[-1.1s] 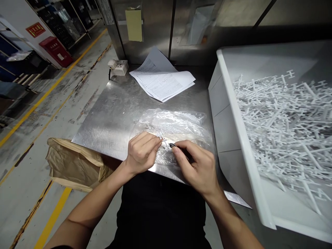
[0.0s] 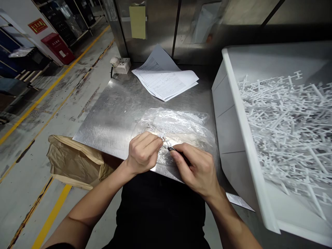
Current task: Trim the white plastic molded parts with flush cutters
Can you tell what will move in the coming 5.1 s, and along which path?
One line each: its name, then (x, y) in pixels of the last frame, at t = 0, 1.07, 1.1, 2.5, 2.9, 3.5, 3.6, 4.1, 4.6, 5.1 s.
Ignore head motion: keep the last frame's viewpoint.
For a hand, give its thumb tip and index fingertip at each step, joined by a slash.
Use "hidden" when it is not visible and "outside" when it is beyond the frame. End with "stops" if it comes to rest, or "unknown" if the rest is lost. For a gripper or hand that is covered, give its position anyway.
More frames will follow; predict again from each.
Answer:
small metal flush cutters: (175, 151) (178, 147) (178, 147) (180, 147) (184, 144) (180, 145) (181, 145) (182, 146) (183, 143) (178, 146)
white plastic molded sprue: (165, 142) (172, 152) (172, 152) (174, 153) (173, 150) (173, 152) (173, 152) (174, 152) (163, 140) (164, 140)
left hand: (159, 142)/(161, 148) (162, 150)/(169, 153) (162, 150)/(169, 153) (165, 151)/(170, 153) (162, 150)/(168, 153) (163, 152)/(168, 154) (163, 152)/(169, 155) (168, 152)/(172, 152) (160, 143)/(166, 145) (159, 142)/(163, 147)
right hand: (174, 151)/(172, 155) (177, 149)/(175, 151) (177, 149)/(175, 151) (178, 146)/(178, 153) (182, 143)/(180, 148) (178, 144)/(177, 148) (178, 144)/(177, 149) (179, 144)/(179, 151) (182, 143)/(179, 146) (177, 147)/(174, 149)

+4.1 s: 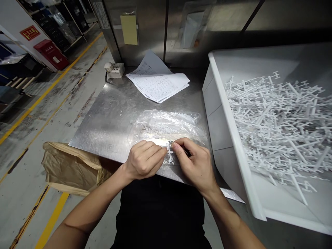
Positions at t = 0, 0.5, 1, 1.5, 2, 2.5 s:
small metal flush cutters: (176, 145) (177, 143) (172, 145) (173, 146) (170, 150) (170, 149)
white plastic molded sprue: (169, 152) (158, 141) (159, 140) (161, 142) stops
left hand: (163, 152)/(167, 152) (156, 143)/(161, 146) (155, 143)/(158, 147) (157, 142)/(160, 144) stops
right hand: (174, 143)/(174, 151) (176, 143)/(173, 145) (171, 147)/(169, 149) (171, 145)/(171, 151) (169, 150)/(167, 152) (169, 148)/(168, 154)

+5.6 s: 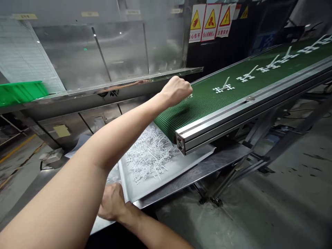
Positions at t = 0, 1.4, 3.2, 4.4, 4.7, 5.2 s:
small metal flush cutters: hidden (98, 185) (106, 180) (98, 191) (98, 191) (101, 191)
white plastic molded sprue: (190, 95) (66, 218) (63, 224) (95, 200) (95, 200) (98, 199)
left hand: (180, 91)/(180, 97) (65, 219)/(69, 214) (63, 223)/(68, 216) (93, 202)/(94, 203) (94, 202)/(94, 204) (96, 201)/(97, 201)

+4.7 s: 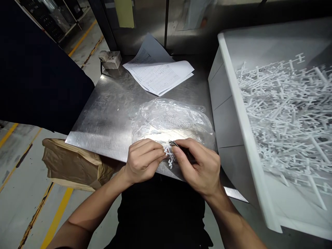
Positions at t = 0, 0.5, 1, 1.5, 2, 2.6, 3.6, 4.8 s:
white plastic molded sprue: (169, 152) (171, 151) (170, 151) (169, 153) (169, 153) (169, 154) (162, 147) (162, 145)
left hand: (166, 153)/(167, 156) (168, 152)/(169, 153) (168, 151)/(168, 153) (166, 151)/(168, 152) (165, 150)/(169, 153) (162, 151)/(166, 156) (158, 145)/(162, 149) (157, 144)/(162, 148)
right hand: (174, 147)/(173, 148) (174, 142)/(174, 150) (175, 142)/(174, 146) (173, 148)/(172, 150) (173, 149)/(172, 152) (172, 150)/(172, 154) (176, 146)/(174, 147) (172, 148)/(171, 152)

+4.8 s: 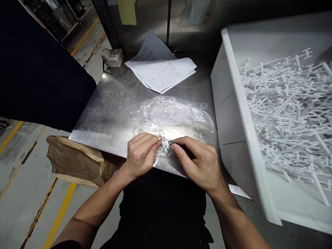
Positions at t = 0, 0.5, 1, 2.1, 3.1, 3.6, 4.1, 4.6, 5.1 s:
small metal flush cutters: (175, 145) (175, 145) (173, 148) (175, 145) (184, 135) (184, 132) (186, 132) (187, 133) (184, 133)
white plastic molded sprue: (164, 142) (166, 141) (165, 142) (167, 143) (170, 144) (169, 145) (170, 146) (169, 146) (167, 144)
left hand: (159, 141)/(164, 145) (161, 139)/(165, 140) (161, 140)/(164, 142) (164, 140)/(165, 142) (168, 145)/(165, 148) (166, 146)/(165, 149) (168, 146)/(166, 149) (168, 145)/(165, 146) (164, 145)/(165, 149)
right hand: (174, 145)/(172, 148) (174, 142)/(174, 151) (172, 147)/(172, 152) (175, 144)/(176, 152) (181, 139)/(185, 133) (179, 136)/(184, 133) (180, 134)/(186, 132) (183, 135)/(186, 130) (181, 141)/(182, 130)

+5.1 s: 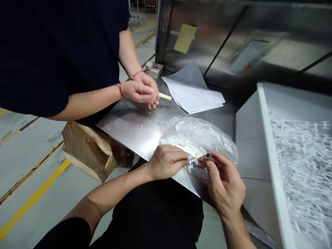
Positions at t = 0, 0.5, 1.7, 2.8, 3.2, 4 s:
small metal flush cutters: (210, 157) (205, 165) (207, 170) (206, 165) (204, 162) (213, 162)
left hand: (191, 162)/(189, 165) (189, 163)/(195, 166) (191, 167)/(199, 172) (194, 169)/(195, 173) (196, 168)/(196, 168) (192, 160)/(195, 165)
right hand: (206, 163)/(206, 154) (204, 168)/(201, 164) (203, 170)/(205, 165) (205, 166)/(204, 165) (203, 162)/(202, 162) (211, 163)/(209, 160)

